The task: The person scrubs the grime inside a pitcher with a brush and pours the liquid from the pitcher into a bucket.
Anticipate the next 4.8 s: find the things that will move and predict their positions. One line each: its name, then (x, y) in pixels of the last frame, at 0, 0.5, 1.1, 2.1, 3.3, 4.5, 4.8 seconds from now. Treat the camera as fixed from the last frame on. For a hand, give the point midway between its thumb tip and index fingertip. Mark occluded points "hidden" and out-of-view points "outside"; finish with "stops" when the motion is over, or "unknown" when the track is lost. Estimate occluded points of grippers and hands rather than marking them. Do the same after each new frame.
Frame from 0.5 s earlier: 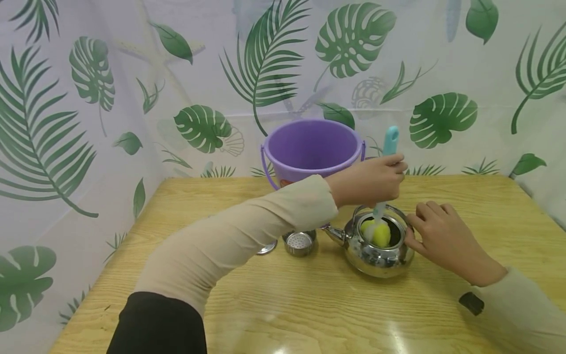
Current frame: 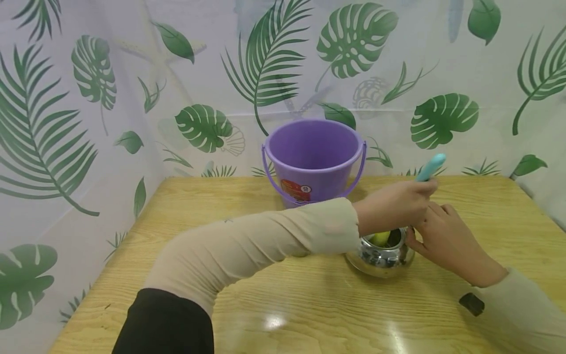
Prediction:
yellow sponge brush with blue handle: (405, 202) (376, 197) (359, 202) (356, 193) (342, 195) (322, 190) (309, 190)
left hand: (401, 195) (376, 196) (359, 198) (359, 192) (341, 189) (318, 188) (305, 190)

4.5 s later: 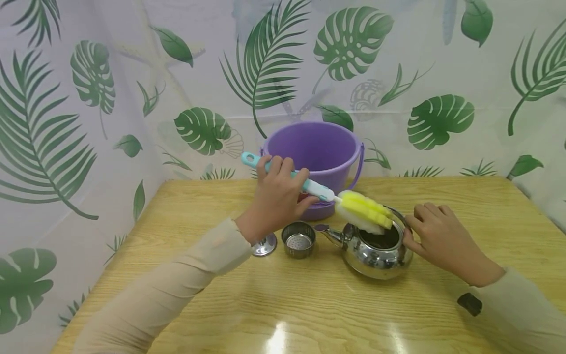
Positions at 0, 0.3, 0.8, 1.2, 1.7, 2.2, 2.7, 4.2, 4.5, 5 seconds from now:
yellow sponge brush with blue handle: (320, 191) (307, 191) (300, 196) (273, 201) (222, 202) (193, 205) (185, 208) (197, 246) stops
left hand: (316, 189) (303, 191) (291, 193) (267, 200) (224, 204) (200, 205) (193, 209) (207, 257) (208, 260) (219, 237)

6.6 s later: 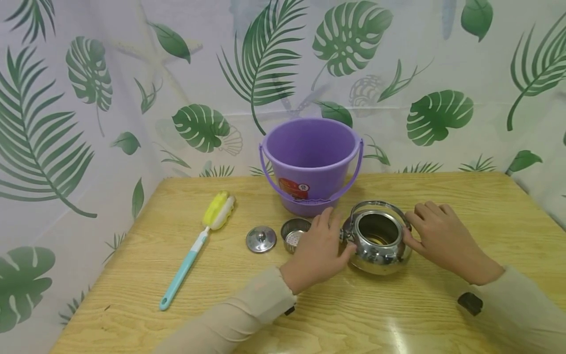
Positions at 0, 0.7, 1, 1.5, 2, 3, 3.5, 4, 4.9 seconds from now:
stainless steel pitcher: (377, 241) (377, 241) (377, 241) (377, 241) (377, 240) (378, 240) (378, 239) (384, 228) (387, 195)
left hand: (350, 224) (361, 222) (365, 223) (366, 227) (363, 234) (363, 239) (362, 239) (365, 232) (363, 198)
right hand: (406, 220) (406, 221) (404, 221) (399, 228) (397, 236) (390, 235) (390, 237) (397, 228) (402, 201)

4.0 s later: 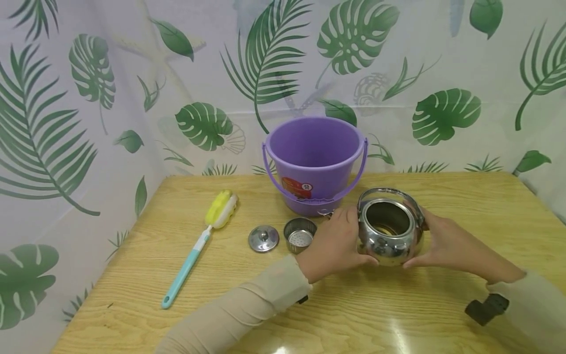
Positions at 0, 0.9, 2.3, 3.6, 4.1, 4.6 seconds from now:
stainless steel pitcher: (388, 229) (392, 196) (319, 95) (317, 96) (317, 93) (317, 88)
left hand: (368, 233) (367, 198) (304, 116) (300, 111) (300, 110) (300, 106)
right hand: (402, 229) (407, 202) (341, 109) (340, 112) unknown

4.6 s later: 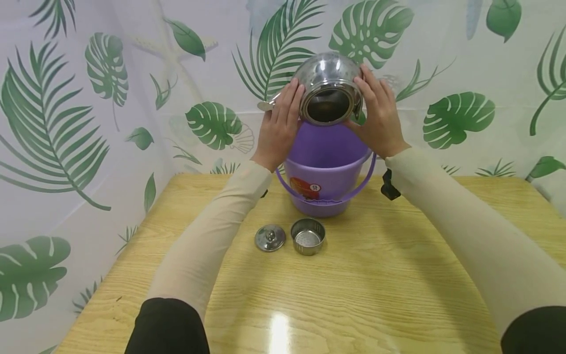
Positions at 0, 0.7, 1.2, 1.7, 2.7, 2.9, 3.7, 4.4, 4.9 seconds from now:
left hand: (311, 107) (311, 105) (310, 106) (309, 108) (307, 110) (308, 113) (307, 121) (307, 118) (307, 114)

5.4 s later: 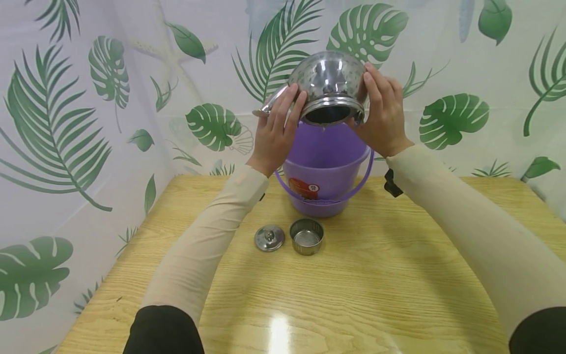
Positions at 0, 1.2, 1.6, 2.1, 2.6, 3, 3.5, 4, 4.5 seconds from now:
stainless steel pitcher: (328, 88) (327, 100) (326, 99) (325, 93) (326, 93) (328, 91) (328, 95) stops
left hand: (305, 110) (306, 123) (305, 122) (306, 117) stops
right hand: (357, 99) (356, 113) (356, 113) (355, 107) (354, 105) (356, 104) (355, 110) (353, 114) (351, 116)

